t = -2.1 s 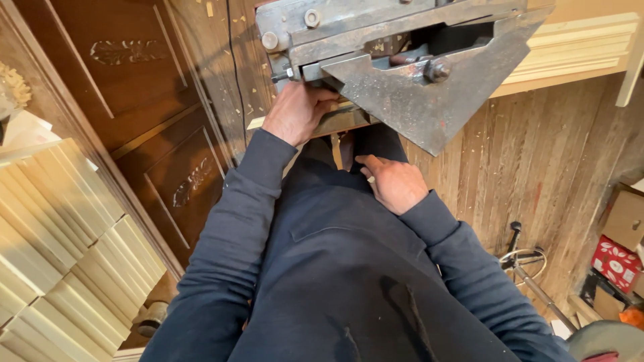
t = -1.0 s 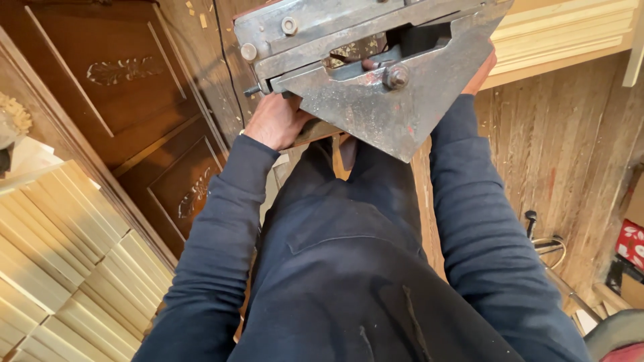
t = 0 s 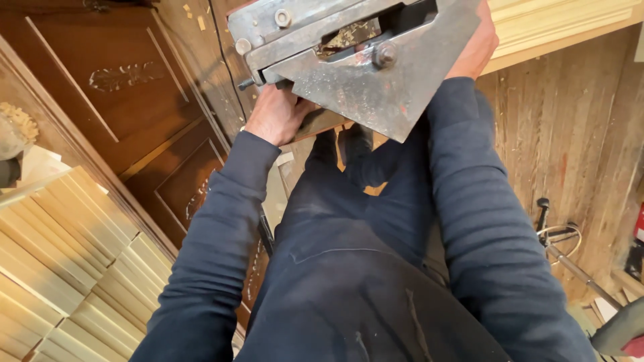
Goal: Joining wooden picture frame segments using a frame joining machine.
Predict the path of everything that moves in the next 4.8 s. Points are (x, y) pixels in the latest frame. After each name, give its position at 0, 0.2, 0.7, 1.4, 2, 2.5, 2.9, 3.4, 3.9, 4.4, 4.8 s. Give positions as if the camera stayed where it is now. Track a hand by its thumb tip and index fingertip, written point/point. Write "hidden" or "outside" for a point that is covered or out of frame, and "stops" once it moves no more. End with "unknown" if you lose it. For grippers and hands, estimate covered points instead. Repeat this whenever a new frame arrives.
right hand: (455, 4)/(457, 10) (463, 3)/(456, 10) (462, 12)/(455, 13) (459, 7)/(457, 11) (458, 6)/(454, 10) (444, 5)/(450, 7) (459, 13)/outside (446, 10)/(453, 14) (436, 7)/(437, 14) (440, 16)/(448, 23) (436, 36)/(441, 19)

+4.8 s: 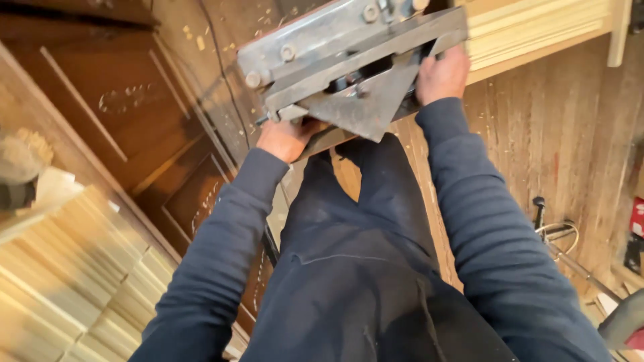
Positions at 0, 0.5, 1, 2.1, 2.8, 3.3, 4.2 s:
light wooden frame moulding strip: hidden hidden hidden (322, 130) (281, 149) (283, 140) (338, 122)
left hand: (324, 124)/(319, 110) (324, 130)/(323, 118) (317, 138)/(320, 128) (326, 129)/(324, 123) (329, 119)/(330, 121) (329, 111)/(328, 113) (339, 120)/(336, 114)
right hand: (433, 55)/(438, 40) (441, 61)/(441, 53) (437, 60)/(444, 48) (441, 69)/(429, 65) (423, 87)/(421, 71) (426, 90)/(424, 71) (369, 118)/(373, 121)

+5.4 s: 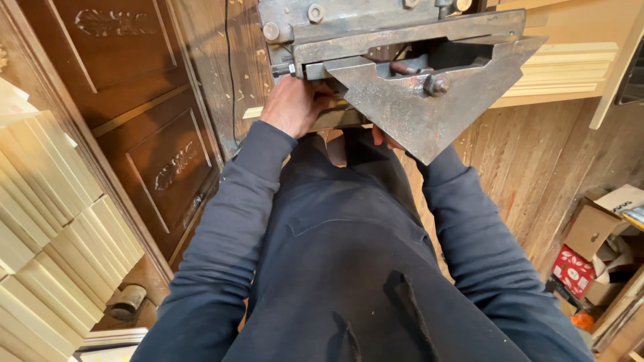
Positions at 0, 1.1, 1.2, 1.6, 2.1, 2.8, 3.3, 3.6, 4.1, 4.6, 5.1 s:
light wooden frame moulding strip: (327, 105) (326, 102) (315, 101) (312, 98) (310, 102) (314, 103) (310, 104) stops
left hand: (331, 99)/(330, 92) (322, 96)/(311, 90) (301, 92)/(292, 92) (231, 142)/(231, 140) (317, 203)/(313, 200) (316, 202)/(313, 198) (310, 175)/(311, 169) (254, 129)/(246, 110) (262, 119)/(250, 110) (265, 108)/(257, 100) (251, 115)/(239, 109)
right hand: (389, 107)/(374, 118) (340, 122)/(351, 91) (346, 125)/(351, 88) (351, 121)/(349, 85) (349, 126)/(348, 87) (353, 126)/(352, 89) (352, 127)/(349, 90) (351, 128)/(348, 92) (346, 131)/(347, 94) (342, 132)/(343, 98) (346, 133)/(347, 94)

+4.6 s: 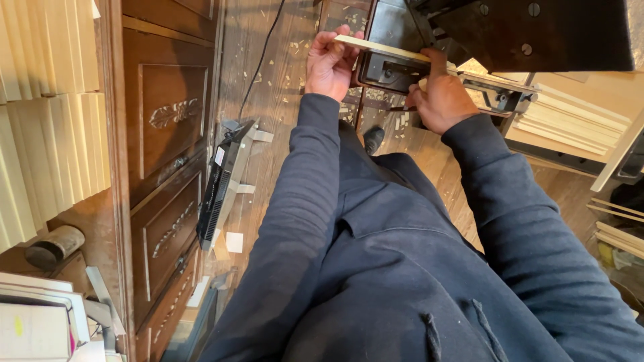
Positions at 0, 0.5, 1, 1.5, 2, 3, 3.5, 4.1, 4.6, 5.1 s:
light wooden frame moulding strip: (386, 49) (387, 51) (411, 42) (408, 45) (399, 34) (395, 32) (385, 40) (385, 40) (387, 38) (389, 35)
left hand: (337, 47)/(331, 38) (330, 41)/(322, 29) (409, 31)/(402, 30) (406, 36)/(407, 35) (380, 28)/(357, 22) (378, 22)/(353, 23) (368, 27)/(353, 35) (356, 28)/(344, 40) (357, 27)/(348, 37) (358, 24)/(346, 35)
right hand: (415, 87)/(427, 53) (416, 91)/(432, 51) (410, 81)/(432, 39) (403, 85)/(431, 43) (412, 70)/(441, 23) (410, 73)/(425, 34) (403, 87)/(412, 79) (411, 79)/(428, 45) (413, 78)/(437, 38) (415, 72)/(440, 31)

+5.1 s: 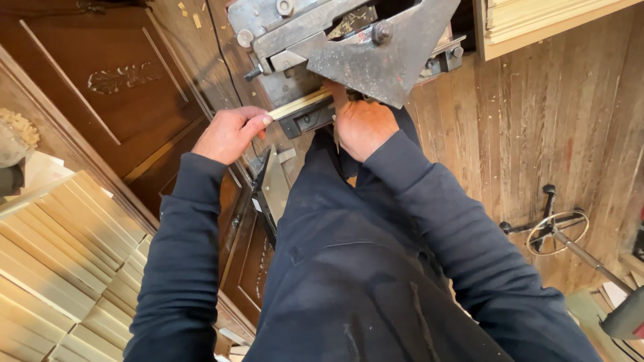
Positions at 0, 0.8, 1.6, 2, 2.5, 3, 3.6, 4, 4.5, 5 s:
light wooden frame moulding strip: (299, 105) (296, 106) (284, 109) (298, 100) (303, 100) (241, 127) (241, 126) (240, 122) (244, 121) (317, 93)
left hand: (266, 119)/(266, 122) (266, 120)/(267, 122) (248, 124)/(251, 129) (294, 104)/(292, 90) (300, 85)/(303, 77) (313, 88)/(302, 93) (315, 86)/(306, 87) (309, 89)/(312, 83) (311, 91)/(313, 83) (313, 93)/(300, 85)
right hand: (343, 117)/(341, 74) (344, 121)/(334, 77) (321, 130)/(311, 83) (319, 130)/(316, 87) (319, 128)/(317, 91) (316, 130)/(322, 122) (316, 146)/(311, 124) (341, 124)/(335, 103) (339, 97)/(335, 67) (344, 96)/(338, 73)

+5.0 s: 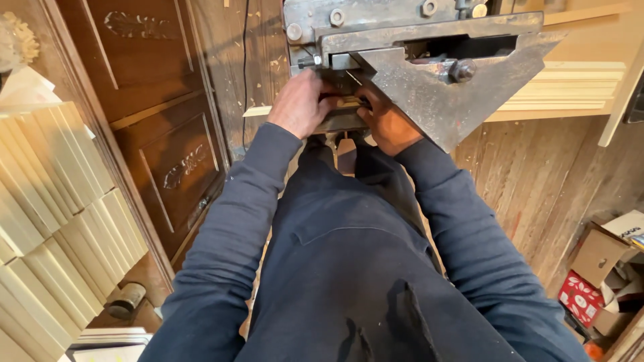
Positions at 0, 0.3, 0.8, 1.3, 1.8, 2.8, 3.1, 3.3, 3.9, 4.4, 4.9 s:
light wooden frame moulding strip: (337, 103) (338, 102) (337, 104) (338, 106) (335, 106) (265, 113) (314, 110) (291, 117) (286, 125) (291, 120) (290, 120)
left hand: (333, 102)/(323, 91) (331, 102)/(330, 89) (337, 103)/(332, 91) (334, 104)/(330, 94) (335, 105)/(330, 95) (334, 97)/(324, 96) (312, 101)/(304, 96) (194, 116)/(191, 107) (252, 127)/(243, 117) (253, 117)/(248, 111) (248, 117)/(243, 112)
right hand: (360, 112)/(361, 91) (360, 112)/(362, 89) (362, 113)/(359, 91) (366, 113)/(360, 93) (366, 113)/(359, 92) (334, 127)/(341, 83) (339, 128)/(339, 89) (331, 131)/(322, 114) (322, 140)/(318, 127) (324, 138)/(320, 125) (327, 136)/(322, 122)

